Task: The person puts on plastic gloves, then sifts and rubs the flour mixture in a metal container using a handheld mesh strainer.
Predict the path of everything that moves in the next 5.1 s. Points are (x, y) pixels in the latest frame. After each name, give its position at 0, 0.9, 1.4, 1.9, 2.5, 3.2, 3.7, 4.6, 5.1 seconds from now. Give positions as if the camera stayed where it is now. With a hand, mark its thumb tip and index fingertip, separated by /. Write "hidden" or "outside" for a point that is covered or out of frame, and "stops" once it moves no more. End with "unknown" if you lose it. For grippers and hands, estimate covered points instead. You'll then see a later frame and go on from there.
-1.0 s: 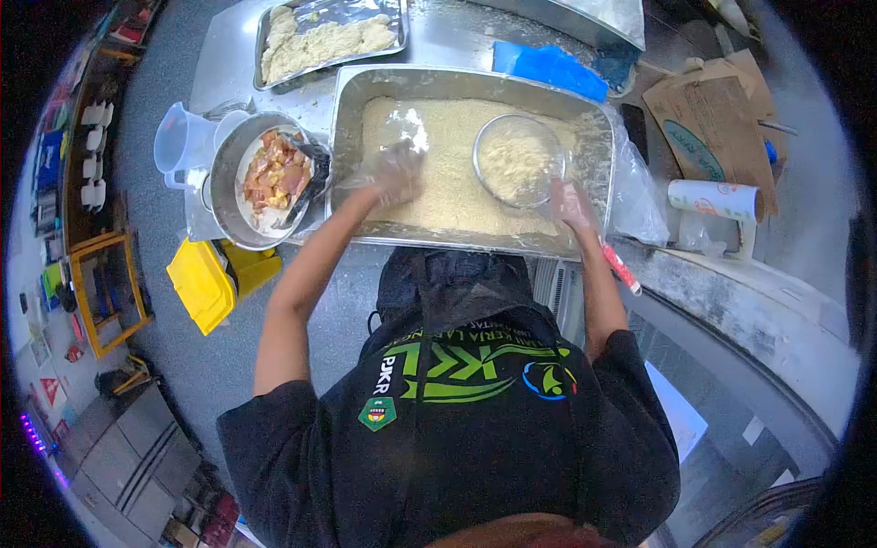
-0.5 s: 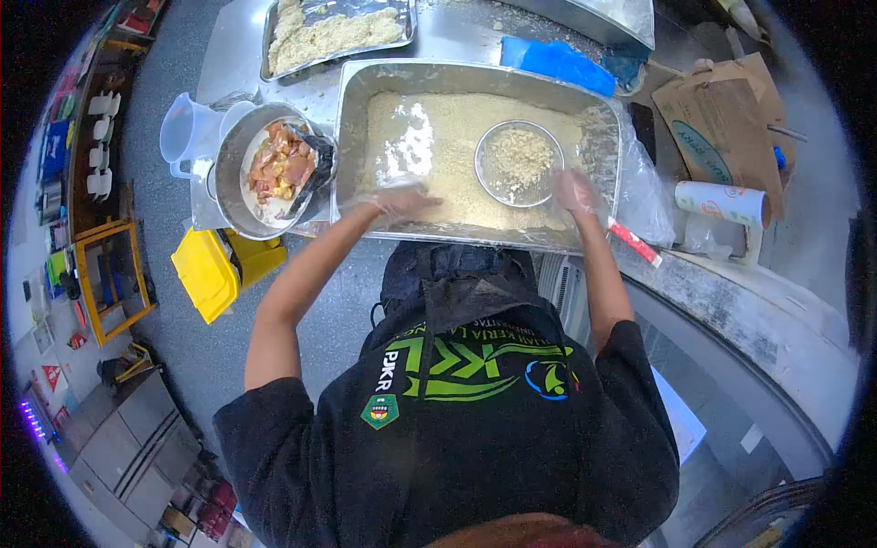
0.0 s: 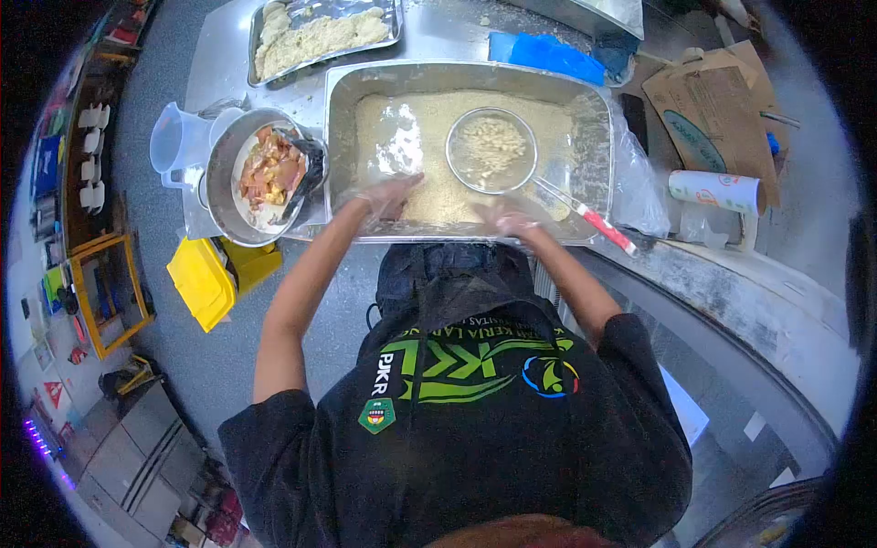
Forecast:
mesh strainer with red handle: (493, 152) (493, 152) (493, 152) (493, 152) (471, 136) (488, 156) (483, 154) (510, 132) (515, 142)
left hand: (421, 185)/(414, 184) (440, 151)/(446, 142) (415, 187)/(409, 181) (422, 154)/(421, 154) (398, 125)/(416, 134) (426, 151)/(436, 162) (426, 158)/(432, 159) (423, 146)/(434, 154) (423, 141)/(433, 157)
right hand: (479, 210)/(483, 208) (513, 200)/(518, 200) (468, 208)/(470, 196) (454, 160)/(460, 146) (501, 159)/(512, 176) (526, 173)/(531, 176) (524, 167)/(539, 175) (537, 169)/(538, 165) (541, 177)/(546, 178)

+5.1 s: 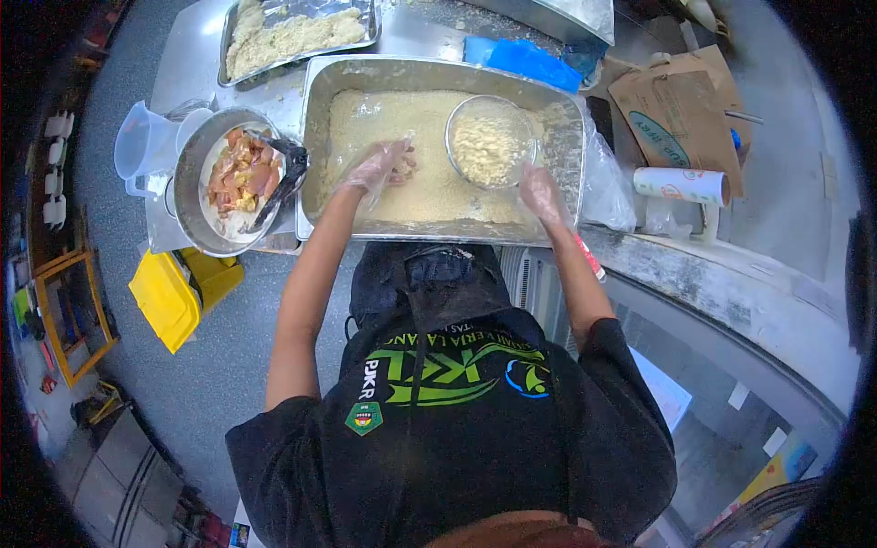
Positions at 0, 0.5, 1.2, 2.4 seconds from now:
mesh strainer with red handle: (492, 144) (495, 139) (400, 316) hidden
left hand: (405, 142)/(413, 159) (394, 171)/(387, 172) (335, 376)/(334, 369) (351, 411)/(355, 409)
right hand: (519, 178)/(523, 179) (519, 173)/(520, 174) (438, 323)/(453, 323) (355, 226)/(363, 222)

